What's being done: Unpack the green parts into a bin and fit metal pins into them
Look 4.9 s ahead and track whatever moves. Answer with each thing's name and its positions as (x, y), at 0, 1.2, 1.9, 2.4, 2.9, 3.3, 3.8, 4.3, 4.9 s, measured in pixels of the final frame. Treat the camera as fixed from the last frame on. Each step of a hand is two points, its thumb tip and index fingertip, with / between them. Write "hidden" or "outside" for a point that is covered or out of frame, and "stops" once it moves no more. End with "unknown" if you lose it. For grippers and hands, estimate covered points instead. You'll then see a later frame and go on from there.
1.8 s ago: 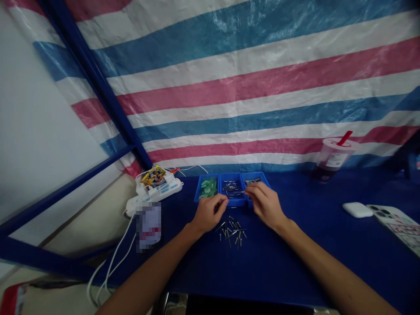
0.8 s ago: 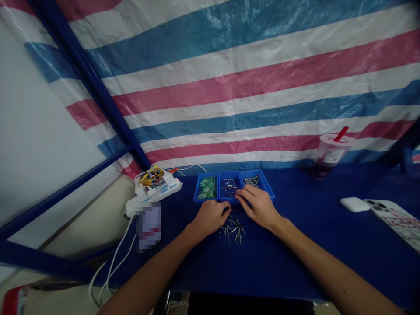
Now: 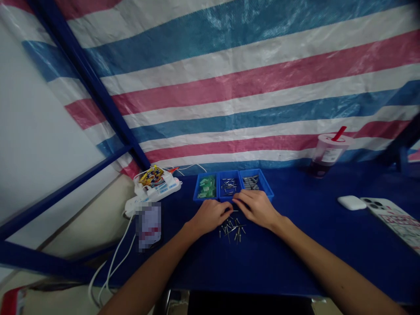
small metal pin: (235, 211) (231, 200) (232, 201) (231, 198) (232, 200) (231, 200) hidden hidden hidden
left hand: (230, 212)/(230, 212) (228, 204)/(230, 205) (229, 205)/(230, 206) (227, 201)/(227, 202) (227, 203)/(229, 204) (227, 201)/(228, 203) (229, 209)/(232, 209) (228, 217)/(230, 218) (229, 215)/(231, 214)
right hand: (236, 201)/(233, 202) (236, 201)/(231, 200) (236, 201)/(231, 200) (236, 198)/(234, 200) (237, 198)/(234, 200) (236, 198)/(235, 201) (265, 185)/(262, 187) (244, 189)/(239, 185) (239, 199)/(234, 198)

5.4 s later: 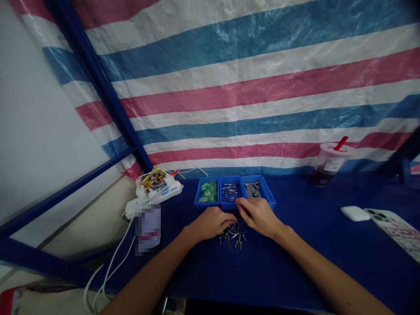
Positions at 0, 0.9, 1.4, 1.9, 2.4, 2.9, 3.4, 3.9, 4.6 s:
left hand: (233, 222)/(237, 224) (231, 214)/(232, 211) (230, 210)/(231, 210) (230, 211)/(232, 212) (230, 212)/(231, 214) (229, 211)/(230, 213) (229, 211)/(230, 213) (227, 207)/(228, 208) (220, 222)/(220, 223)
right hand: (240, 206)/(235, 206) (236, 209)/(238, 214) (238, 208)/(234, 209) (238, 209)/(233, 210) (237, 210)/(232, 213) (236, 210)/(232, 210) (237, 210)/(231, 212) (244, 202)/(236, 202) (237, 210)/(231, 208)

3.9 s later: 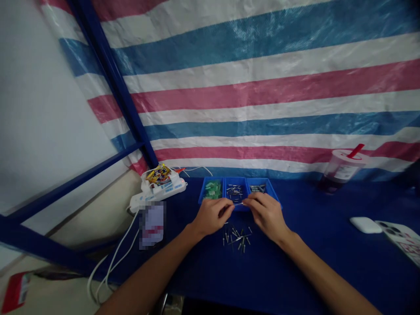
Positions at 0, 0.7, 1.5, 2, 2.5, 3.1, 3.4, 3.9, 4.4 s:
left hand: (233, 208)/(233, 209) (224, 222)/(224, 223) (236, 214)/(235, 212) (236, 210)/(237, 211) (235, 212)/(235, 214) stops
right hand: (250, 204)/(242, 204) (243, 211)/(236, 209) (241, 212)/(239, 215) (243, 210)/(237, 208) (241, 212)/(237, 211) (242, 211)/(239, 213) (243, 211)/(239, 214) (242, 212)/(239, 216) (241, 211)/(242, 217)

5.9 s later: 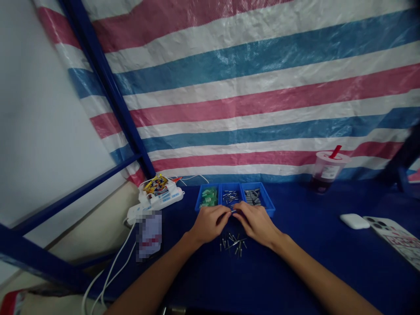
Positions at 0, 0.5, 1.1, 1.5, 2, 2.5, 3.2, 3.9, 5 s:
left hand: (229, 214)/(231, 216) (229, 214)/(232, 216) (227, 209)/(227, 211) (235, 224)/(235, 225) (232, 224)/(232, 225) (233, 226)/(235, 227) (232, 221)/(233, 223) (226, 212)/(228, 215) (229, 219)/(229, 223)
right hand: (235, 214)/(233, 210) (237, 211)/(235, 213) (241, 207)/(238, 209) (243, 199)/(240, 195) (237, 222)/(241, 226) (247, 229)/(240, 227) (242, 225)/(239, 224) (236, 215)/(236, 217) (235, 218)/(232, 219)

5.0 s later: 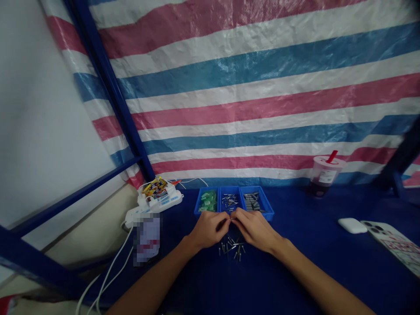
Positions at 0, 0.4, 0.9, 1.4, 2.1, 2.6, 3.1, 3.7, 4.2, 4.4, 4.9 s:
left hand: (229, 222)/(228, 227) (228, 221)/(228, 225) (229, 222)/(229, 225) (228, 220)/(229, 223) (229, 232)/(231, 233) (226, 235)/(228, 238) (228, 222)/(230, 223) (229, 217)/(230, 219) (229, 220)/(229, 223) stops
right hand: (234, 221)/(232, 223) (235, 221)/(233, 223) (236, 219)/(233, 221) (241, 214)/(237, 217) (241, 202)/(238, 196) (237, 215)/(234, 211) (236, 215)/(235, 216) (237, 215)/(235, 217) (236, 219)/(232, 219) stops

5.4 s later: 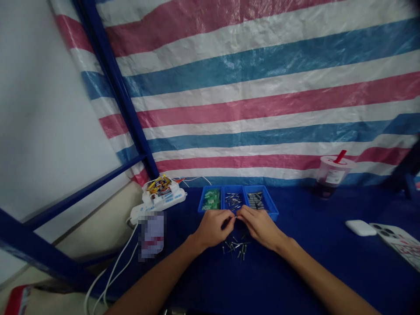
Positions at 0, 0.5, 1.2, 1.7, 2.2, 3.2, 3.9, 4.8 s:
small metal pin: hidden hidden hidden hidden hidden (237, 237) (235, 216) (235, 214)
left hand: (233, 219)/(234, 223) (233, 219)/(234, 223) (232, 218)/(233, 222) (233, 218)/(234, 221) (233, 216)/(233, 219) (230, 235)/(232, 238) (232, 220)/(233, 220) (233, 219)/(234, 220)
right hand: (240, 217)/(238, 220) (241, 215)/(238, 216) (240, 216)/(236, 215) (244, 213)/(239, 216) (250, 209)/(244, 209) (240, 216)/(236, 217) (238, 220)/(236, 221) (240, 217)/(236, 217)

